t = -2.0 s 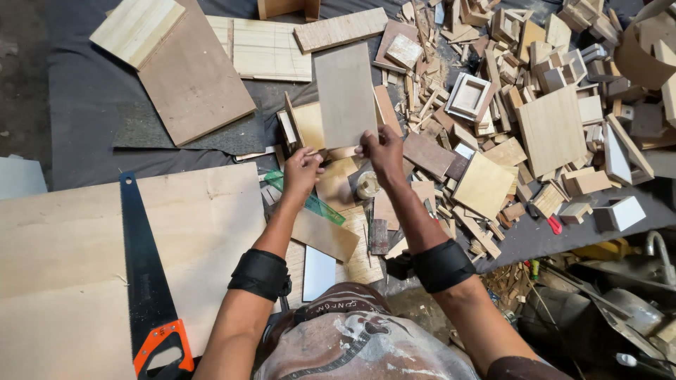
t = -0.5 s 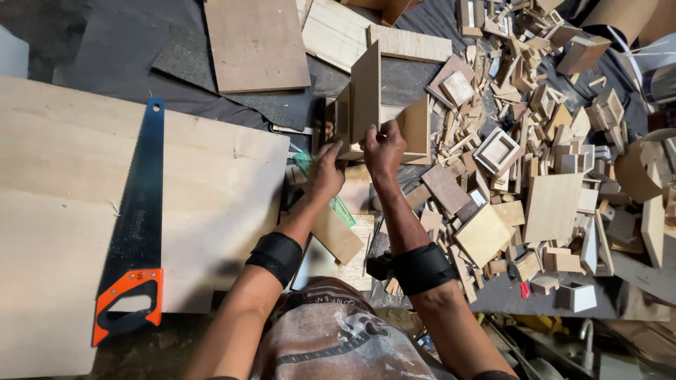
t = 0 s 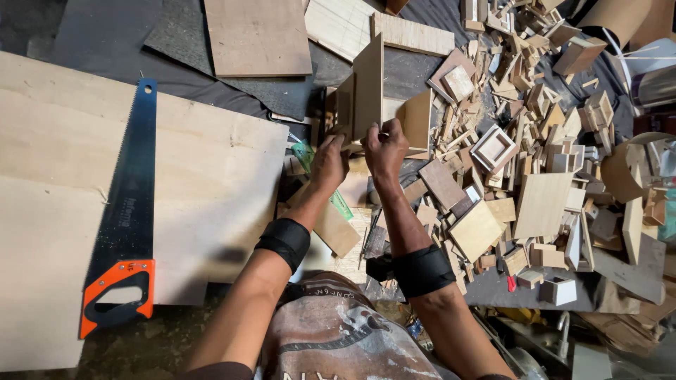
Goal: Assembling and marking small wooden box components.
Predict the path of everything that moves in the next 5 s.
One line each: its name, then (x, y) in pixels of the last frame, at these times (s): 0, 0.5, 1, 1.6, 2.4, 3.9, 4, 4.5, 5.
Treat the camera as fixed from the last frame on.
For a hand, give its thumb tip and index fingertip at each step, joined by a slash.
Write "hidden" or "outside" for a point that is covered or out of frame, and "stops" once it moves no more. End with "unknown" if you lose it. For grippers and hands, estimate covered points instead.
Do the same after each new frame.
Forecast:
thin pale plywood panel: (369, 89) (366, 86) (366, 85) (376, 80) (368, 108) (366, 101) stops
left hand: (340, 150)/(343, 134) (349, 145)/(348, 132) (351, 144)/(353, 134) (347, 147)/(349, 136) (355, 145)/(351, 131) (352, 148)/(350, 132) (346, 149)/(342, 136) (244, 182)/(231, 163) (244, 185)/(230, 163)
right hand: (375, 123)/(379, 134) (372, 121)/(376, 132) (372, 122)/(377, 129) (384, 117)/(387, 127) (376, 78)/(385, 85) (370, 79)/(376, 87) (370, 80)/(376, 87) (376, 87)/(376, 95) (393, 115)/(387, 117)

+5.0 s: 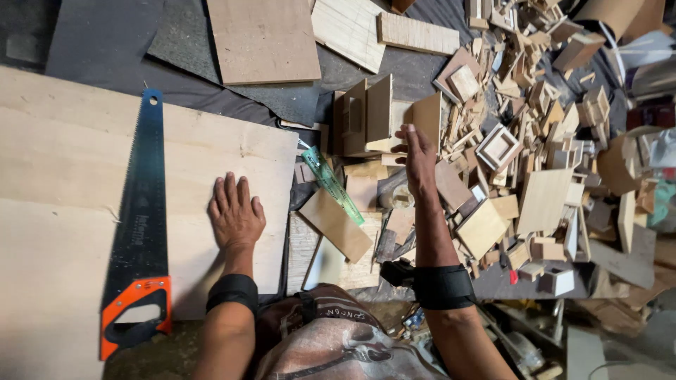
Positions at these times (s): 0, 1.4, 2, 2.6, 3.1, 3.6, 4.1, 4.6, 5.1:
thin pale plywood panel: (379, 109) (379, 109) (379, 109) (379, 109) (380, 111) (387, 84) (390, 87) (376, 97) (368, 102)
dark marking pen: hidden hidden hidden hidden (396, 138) (402, 103) (409, 75) (388, 85) (376, 98)
left hand: (256, 199)/(242, 177) (325, 260)/(330, 257) (318, 240)/(317, 232) (291, 217)/(283, 204) (283, 218)/(260, 177) (281, 219)/(259, 177) (282, 218)/(259, 176) (293, 201)/(280, 167) (290, 206)/(279, 168)
right hand: (408, 128)/(400, 128) (334, 265)/(318, 233) (389, 232)/(395, 233) (439, 226)/(441, 219) (379, 134)/(394, 134) (394, 98)/(399, 105) (403, 78)/(411, 84) (380, 90)/(389, 95) (369, 95)/(377, 106)

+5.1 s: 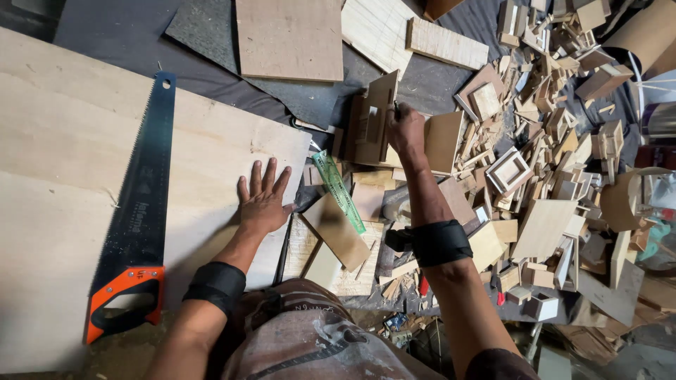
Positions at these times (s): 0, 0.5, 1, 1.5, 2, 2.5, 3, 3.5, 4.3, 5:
dark marking pen: (396, 109) (397, 111) (399, 111) (412, 107) (406, 112) (402, 113) (401, 114) (432, 79) (393, 80) hidden
left hand: (293, 207)/(287, 167) (294, 208)/(288, 168) (297, 202)/(288, 166) (366, 135)/(350, 121) (382, 154)/(352, 131) (391, 150)/(364, 125) (390, 148)/(376, 136) (392, 148)/(384, 141) (395, 144)/(382, 129) (395, 146)/(376, 136)
right hand: (390, 106)/(396, 117) (392, 109)/(397, 117) (389, 109)/(396, 118) (400, 107)/(398, 113) (394, 112)/(391, 118) (394, 113)/(388, 120) (392, 114)/(389, 121) (451, 66)/(439, 72) (388, 67)/(393, 73) (381, 67)/(391, 74)

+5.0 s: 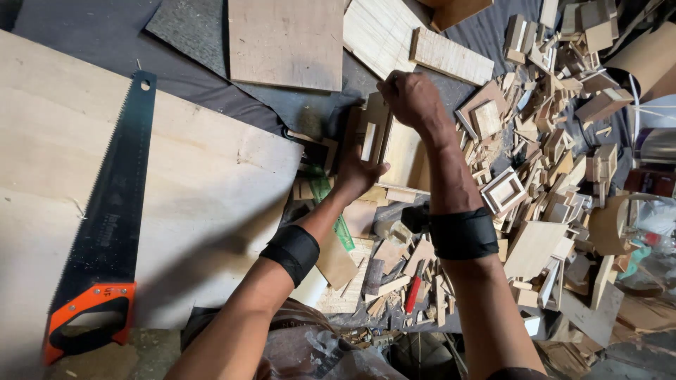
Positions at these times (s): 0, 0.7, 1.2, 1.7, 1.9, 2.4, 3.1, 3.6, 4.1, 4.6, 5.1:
thin pale plywood panel: (381, 122) (380, 123) (384, 120) (385, 110) (384, 108) (382, 106) (375, 104) (375, 100) (378, 102) (380, 104) (382, 107)
dark marking pen: hidden hidden hidden (394, 119) (396, 112) (402, 89) hidden hidden hidden hidden hidden
left hand: (389, 165)/(370, 152) (390, 165)/(369, 145) (389, 166)/(365, 132) (390, 132)/(377, 117) (383, 130)/(377, 119) (389, 130)/(370, 112) (393, 130)/(372, 111) (393, 126)/(373, 104) (390, 129)/(374, 111) (395, 130)/(369, 104) (393, 128)/(372, 114)
right hand: (380, 83)/(390, 91) (377, 89)/(382, 90) (396, 107)/(405, 102) (400, 105)/(397, 110) (407, 103)/(404, 106) (405, 76)/(409, 79) (387, 88)/(390, 92) (374, 96)/(376, 91) (377, 95)/(377, 92) (364, 98)/(371, 90) (387, 68)/(399, 68)

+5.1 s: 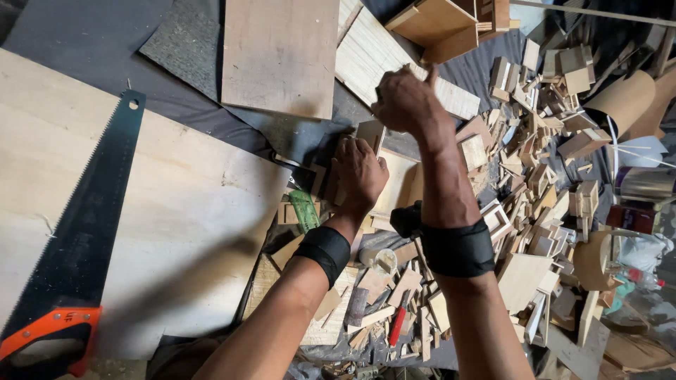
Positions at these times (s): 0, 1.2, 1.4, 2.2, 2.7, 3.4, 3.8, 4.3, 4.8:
thin pale plywood panel: (371, 138) (375, 163) (401, 166) (476, 227) (483, 233) (381, 248) (285, 264) (226, 279) (215, 283)
dark marking pen: hidden hidden hidden (493, 250) (500, 257) (420, 271) (323, 283) (245, 311) (260, 335)
left hand: (380, 159)/(361, 144) (304, 215)/(302, 205) (323, 223)/(322, 217) (356, 214)/(358, 205) (349, 214)/(357, 205) (331, 250)/(333, 251) (248, 268)/(251, 259) (187, 270)/(202, 252) (182, 263)/(197, 251)
right hand: (376, 104)/(387, 104) (384, 164)/(387, 169) (419, 166)/(422, 173) (490, 244)/(482, 248) (497, 251)/(487, 252) (410, 268)/(406, 272) (312, 285)/(309, 284) (231, 311)/(232, 317) (246, 338)/(259, 330)

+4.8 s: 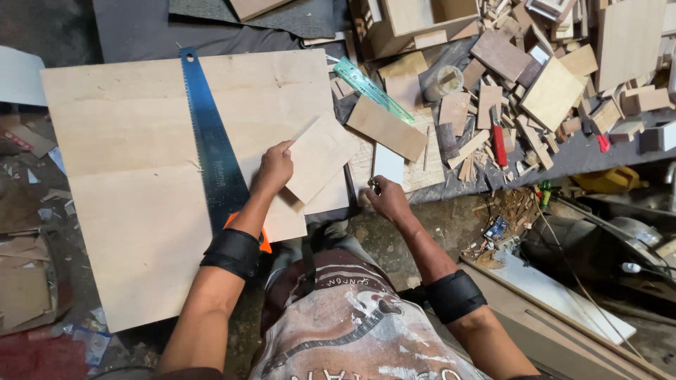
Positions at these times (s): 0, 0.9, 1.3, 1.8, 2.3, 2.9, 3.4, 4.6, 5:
thin pale plywood panel: (318, 157) (327, 160) (356, 159) (352, 152) (346, 152) (336, 158) (341, 157) (331, 148) (332, 149)
brown rectangular plywood strip: (387, 128) (387, 128) (387, 128) (404, 119) (390, 139) (358, 147) (346, 151) (411, 128) (406, 140)
dark marking pen: (374, 186) (410, 166) (423, 162) (431, 138) (407, 166) (371, 176) (360, 186) hidden hidden
small white rectangular board: (388, 166) (416, 158) (429, 164) (442, 150) stops
left hand: (288, 150)/(293, 141) (322, 197)/(311, 149) (346, 193)/(354, 146) (340, 188)/(351, 139) (340, 187)/(347, 137) (341, 190)/(346, 145) (336, 189)/(335, 143) (316, 187)/(315, 137) (319, 183)/(318, 137)
right hand: (364, 190)/(372, 185) (393, 175)/(423, 147) (408, 165)/(430, 152) (418, 156)/(436, 119) (388, 176)/(415, 161) (352, 193)/(385, 158) (350, 199)/(373, 163) (413, 134)/(425, 117) (387, 103)/(396, 84)

